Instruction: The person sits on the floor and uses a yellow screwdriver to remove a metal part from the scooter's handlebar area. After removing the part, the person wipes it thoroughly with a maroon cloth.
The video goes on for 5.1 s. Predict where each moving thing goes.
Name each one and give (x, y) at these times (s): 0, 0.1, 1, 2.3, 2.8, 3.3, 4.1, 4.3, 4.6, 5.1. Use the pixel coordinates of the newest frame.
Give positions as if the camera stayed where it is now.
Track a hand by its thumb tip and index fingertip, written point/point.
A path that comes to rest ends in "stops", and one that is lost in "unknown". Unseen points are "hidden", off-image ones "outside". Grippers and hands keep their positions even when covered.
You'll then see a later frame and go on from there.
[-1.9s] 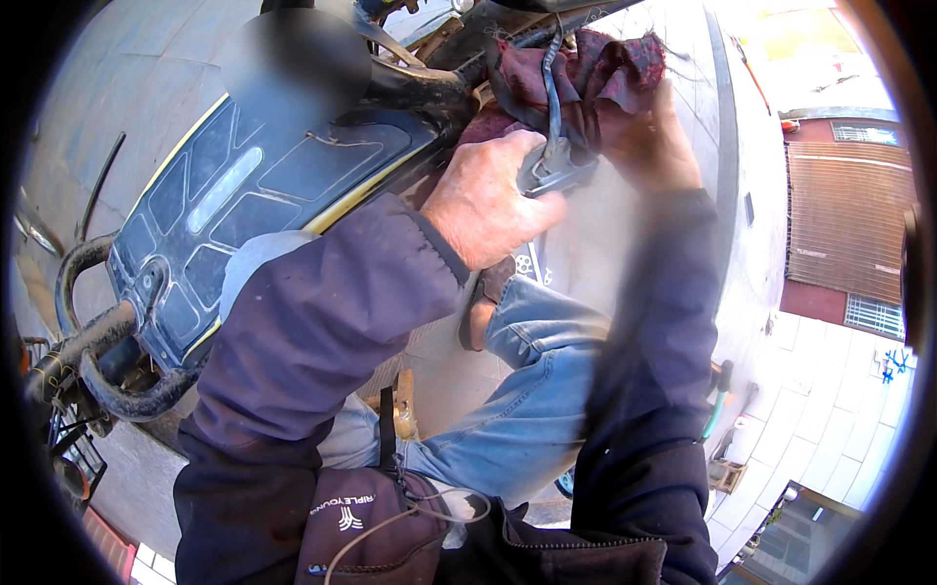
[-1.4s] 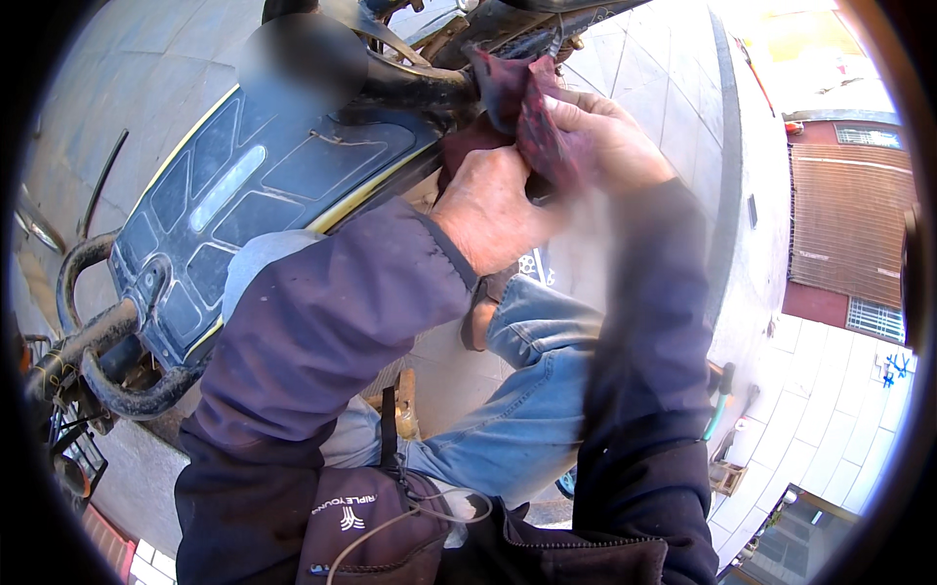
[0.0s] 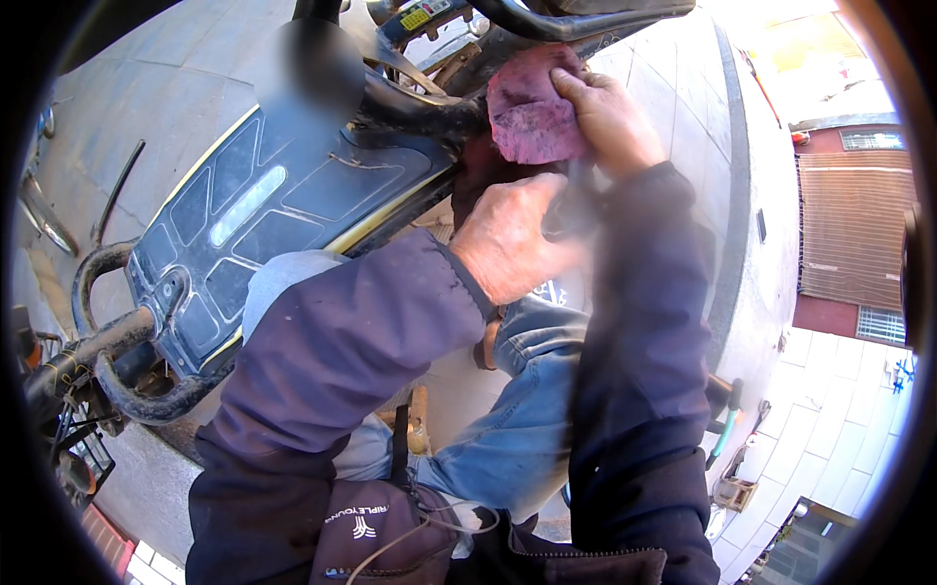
maroon cloth: (533, 107) (526, 121) (535, 109) (615, 111) (624, 158) (620, 159) (531, 79) (521, 76) (532, 81) (536, 100)
gray metal part with cable: (565, 216) (563, 212) (569, 211) (563, 199) (506, 183) (518, 193) (546, 208) stops
left hand: (572, 237)/(573, 195) (568, 237)/(572, 190) (573, 241)/(569, 197) (565, 205)/(560, 176) (517, 131)/(491, 124) (534, 129)/(526, 138) (558, 137)/(567, 157) (556, 143)/(568, 155) (553, 146)/(563, 152) (547, 136)/(560, 143)
right hand: (551, 73)/(540, 86) (542, 91)/(535, 103) (562, 63)/(558, 58) (652, 95)/(633, 90) (676, 130)/(660, 127) (674, 130)/(658, 128) (567, 47)/(543, 50) (551, 46)/(535, 42) (555, 56)/(537, 57) (557, 68)/(537, 59)

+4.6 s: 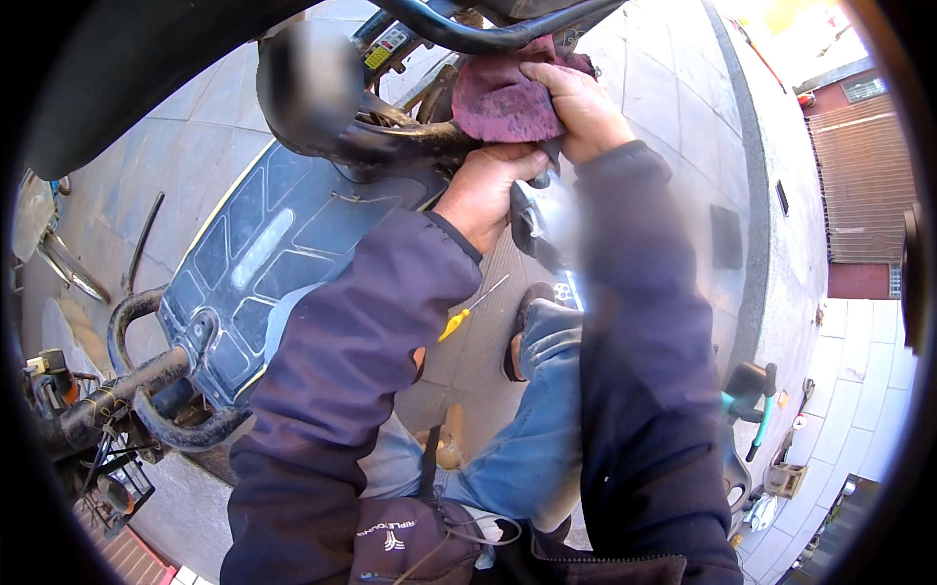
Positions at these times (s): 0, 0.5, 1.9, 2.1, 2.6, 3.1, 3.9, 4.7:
maroon cloth: (508, 94) (514, 111) (602, 135) (590, 131) (533, 122) (513, 105) (513, 105) (577, 132)
left hand: (538, 154)/(550, 158) (531, 145)/(547, 150) (532, 154)/(544, 165) (535, 153)/(547, 166) (533, 142)/(550, 142) (547, 149)/(536, 135) (545, 148)/(549, 143) (563, 162)/(557, 171)
right hand: (523, 65)/(508, 69) (527, 76)/(509, 71) (619, 116)/(613, 113) (613, 103)/(605, 102) (532, 115)/(518, 110) (520, 78)/(514, 85) (534, 68)/(521, 76) (592, 107)/(584, 112)

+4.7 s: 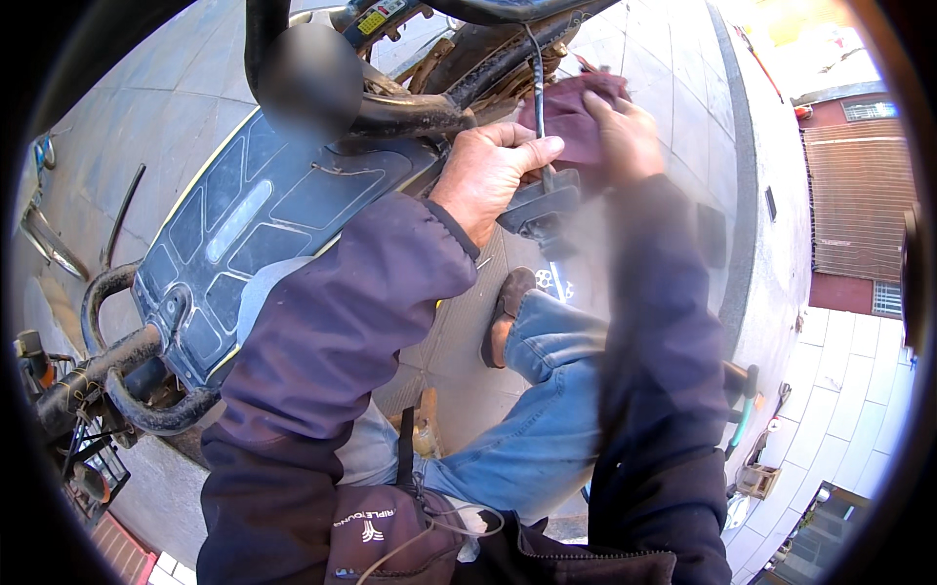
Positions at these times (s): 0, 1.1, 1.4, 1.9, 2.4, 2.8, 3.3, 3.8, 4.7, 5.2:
maroon cloth: (572, 117) (517, 98) (521, 96) (524, 91) (524, 90) (527, 86) (523, 84) (526, 85) (525, 86) (536, 84)
left hand: (559, 144)/(552, 153) (545, 151)/(536, 163) stops
right hand: (591, 92)/(582, 97) (533, 85)/(519, 82) (547, 97)/(534, 91) (536, 86)/(525, 82) (541, 86)/(529, 82) (545, 90)/(533, 86) (541, 83)/(531, 83) (533, 88)/(526, 96) (538, 92)/(528, 90) (542, 90)/(533, 92)

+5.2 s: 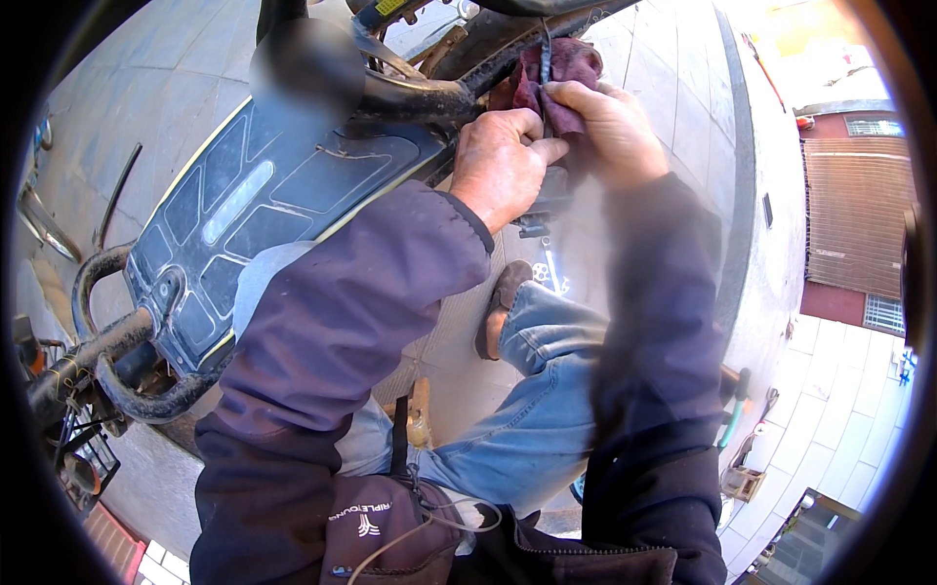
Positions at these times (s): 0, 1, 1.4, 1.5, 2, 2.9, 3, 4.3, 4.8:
maroon cloth: (553, 78) (551, 61) (575, 74) (572, 69) (552, 68) (577, 62) (578, 64) (568, 63) (573, 75)
right hand: (560, 84)/(549, 86) (553, 86)/(545, 87) (583, 85)/(572, 78) (575, 86)/(566, 80) (552, 87)/(545, 82) (585, 67)/(578, 63) (583, 65)/(575, 62) (572, 69)/(566, 66) (584, 87)/(576, 82)

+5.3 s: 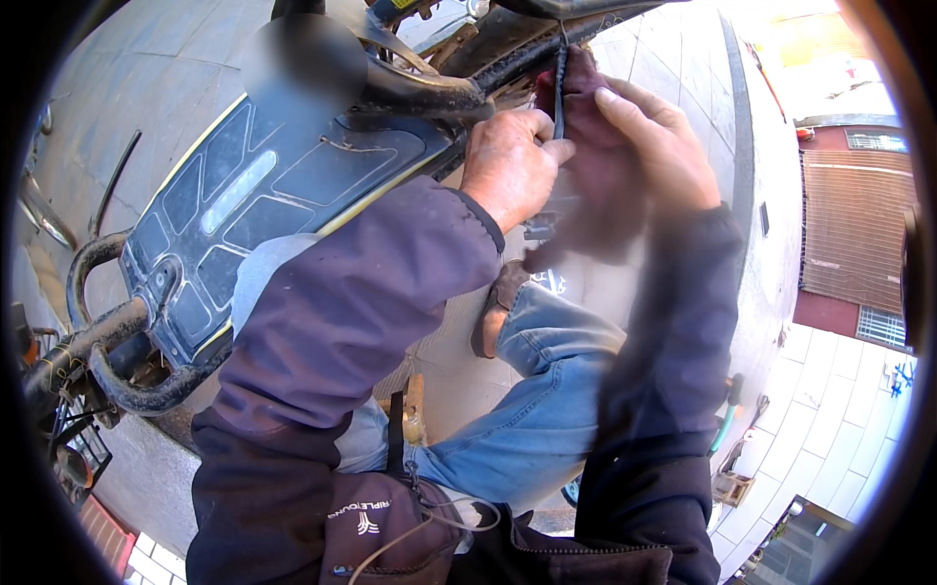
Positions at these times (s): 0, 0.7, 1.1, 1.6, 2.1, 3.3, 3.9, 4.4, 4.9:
maroon cloth: (597, 158) (605, 132) (610, 197) (563, 214) (556, 187) (584, 203) (551, 239) (532, 232) (542, 218)
gray metal part with cable: (546, 214) (565, 193) (562, 192) (526, 191) (515, 194) (494, 170) (509, 185) (510, 177) (514, 170)
left hand: (569, 149)/(547, 152) (566, 148)/(563, 153) (558, 155)/(560, 153) (534, 208)/(510, 170) (513, 211)/(504, 157) (486, 108)/(506, 133) (521, 115)/(520, 152) (536, 121)/(536, 143) (529, 107)/(533, 148)
right hand: (604, 101)/(583, 82) (637, 100)/(635, 97) (635, 152)/(622, 141) (585, 170)/(569, 152) (580, 185)/(553, 163) (621, 198)/(592, 171) (559, 237)/(529, 200) (545, 234)/(512, 207) (557, 213)/(540, 186)

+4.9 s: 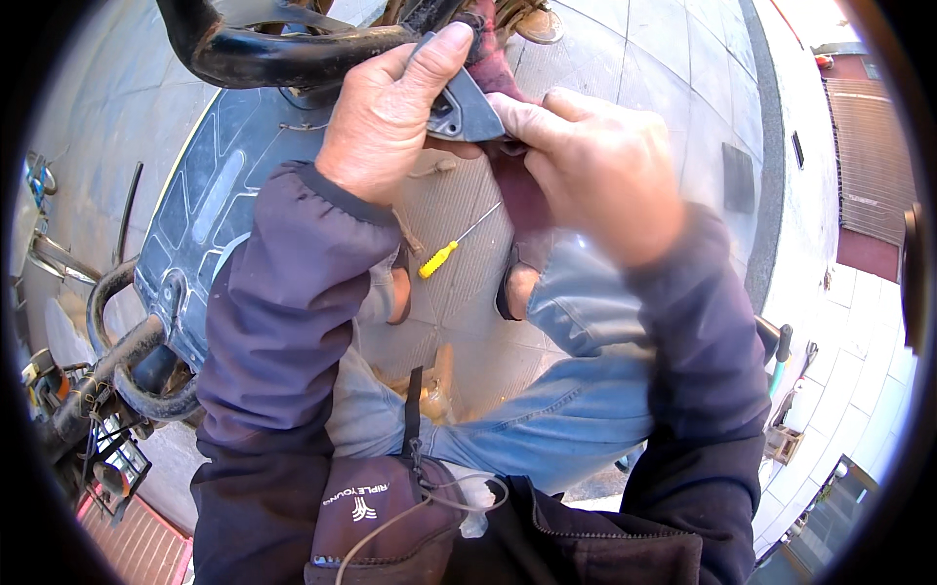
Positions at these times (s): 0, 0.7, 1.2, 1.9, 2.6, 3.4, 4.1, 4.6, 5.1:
maroon cloth: (512, 158) (519, 199) (588, 143) (604, 136) (559, 156) (539, 178) (577, 130) (544, 165) (515, 177)
gray metal part with cable: (461, 107) (487, 119) (478, 109) (479, 104) (508, 121) (503, 113) (510, 104) (496, 119) hidden
left hand: (453, 30)/(484, 79) (494, 60)/(507, 72) (435, 40)/(492, 55) (426, 37)/(485, 62) (520, 112)/(509, 66) (513, 138)/(504, 76) (527, 146)/(496, 74) (509, 133)/(505, 77) (502, 114)/(502, 69)
right hand: (532, 149)/(501, 120) (545, 168)/(512, 144) (631, 110)/(606, 64) (663, 82)/(648, 33) (560, 116)/(514, 94) (562, 141)/(516, 116) (631, 104)/(592, 67) (552, 134)/(529, 136) (502, 103)/(490, 105)

